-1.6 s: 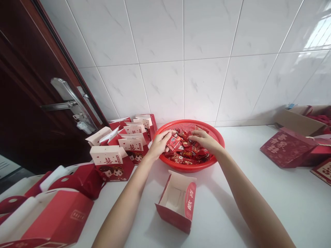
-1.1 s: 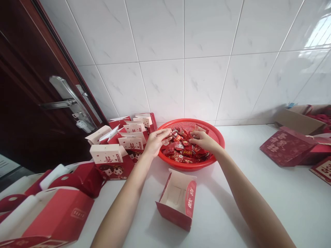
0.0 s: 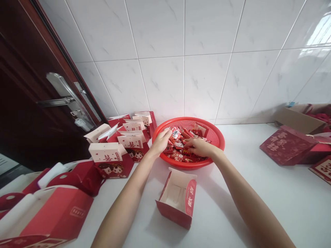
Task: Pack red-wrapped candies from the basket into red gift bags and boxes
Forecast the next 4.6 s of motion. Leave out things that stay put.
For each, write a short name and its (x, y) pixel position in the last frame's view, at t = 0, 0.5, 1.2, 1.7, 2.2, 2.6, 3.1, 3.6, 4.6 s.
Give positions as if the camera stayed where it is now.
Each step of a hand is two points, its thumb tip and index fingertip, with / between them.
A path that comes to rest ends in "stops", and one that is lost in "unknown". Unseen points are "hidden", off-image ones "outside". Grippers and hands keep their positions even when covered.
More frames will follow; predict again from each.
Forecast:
handful of red-wrapped candies: (175, 134) (173, 134) (173, 136) (176, 136) (176, 134) (172, 131) (172, 133) (168, 130) (169, 130)
left hand: (173, 130)/(175, 129) (172, 130)/(174, 128) (174, 129)/(177, 131) (179, 139)/(180, 130) (178, 138)/(173, 122) (173, 133)/(167, 121) (173, 134)/(168, 122) (169, 130)/(161, 120) (170, 131)/(163, 118)
right hand: (190, 149)/(183, 151) (186, 147)/(182, 144) (182, 144)/(175, 142) (185, 133)/(185, 131) (185, 133)/(185, 134) (185, 142)/(182, 142) unknown

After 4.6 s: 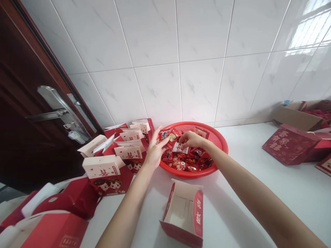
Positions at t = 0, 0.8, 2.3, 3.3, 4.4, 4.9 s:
left hand: (170, 137)/(162, 124) (170, 138)/(167, 127) (170, 138)/(170, 132) stops
right hand: (181, 148)/(179, 145) (182, 138)/(181, 138) (176, 143)/(177, 146) (177, 135)/(182, 140) (182, 137)/(181, 133) (184, 160)/(185, 156)

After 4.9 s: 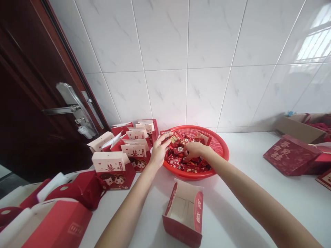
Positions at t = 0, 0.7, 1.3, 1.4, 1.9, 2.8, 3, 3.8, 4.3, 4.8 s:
left hand: (174, 139)/(173, 133) (175, 140)/(174, 133) (172, 139)/(169, 129) (172, 139)/(170, 129) (173, 140)/(173, 132) (172, 140)/(168, 128) (172, 141)/(168, 128) (173, 141)/(170, 129) stops
right hand: (186, 162)/(188, 159) (186, 148)/(189, 152) (194, 133)/(196, 141) (194, 134)/(196, 141) (191, 139)/(194, 146) (192, 141)/(194, 145) (198, 148)/(196, 150) (203, 161)/(203, 163) (205, 160)/(197, 161) (194, 154)/(195, 157)

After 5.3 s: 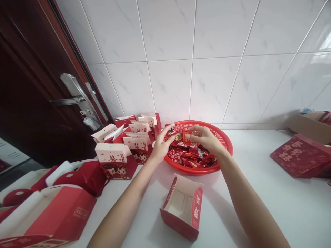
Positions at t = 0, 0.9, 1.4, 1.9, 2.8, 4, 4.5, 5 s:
right hand: (184, 135)/(187, 134) (185, 134)/(175, 133) (187, 133)/(181, 126) (189, 167)/(187, 171) (185, 157)/(182, 156) (188, 145)/(190, 139) (186, 144)/(192, 140) (186, 144)/(189, 140)

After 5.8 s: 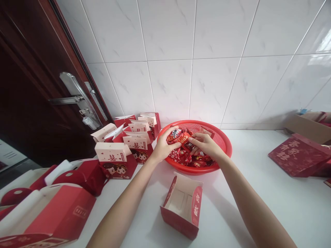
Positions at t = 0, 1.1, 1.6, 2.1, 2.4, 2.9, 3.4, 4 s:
handful of red-wrapped candies: (179, 138) (181, 136) (186, 135) (185, 143) (187, 144) (200, 139) (204, 146) (205, 148)
left hand: (181, 143)/(180, 127) (186, 142)/(180, 122) (185, 142)/(176, 118) (181, 149)/(178, 120) (181, 151)/(178, 120) (173, 176)/(173, 181) (177, 189)/(172, 195) (177, 193)/(183, 192)
right hand: (187, 138)/(189, 141) (185, 138)/(188, 140) (189, 133)/(190, 138) (188, 143)/(187, 137) (187, 144)/(189, 140) (202, 143)/(202, 137) (201, 149)/(203, 142) (202, 150)/(202, 143)

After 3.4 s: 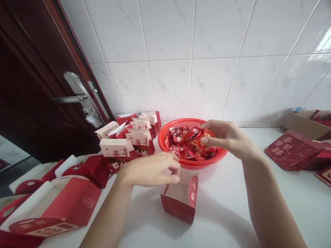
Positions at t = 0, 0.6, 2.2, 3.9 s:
small open red gift box: (180, 197) (181, 197) (189, 189) (193, 195)
handful of red-wrapped candies: (202, 139) (202, 141) (197, 162) (189, 190)
left hand: (177, 179)/(173, 185) (178, 183)/(183, 182) (181, 187)/(180, 182) (171, 196)/(185, 183)
right hand: (199, 141)/(201, 136) (200, 142)/(200, 138) (202, 164)/(195, 155) (201, 185)/(192, 194)

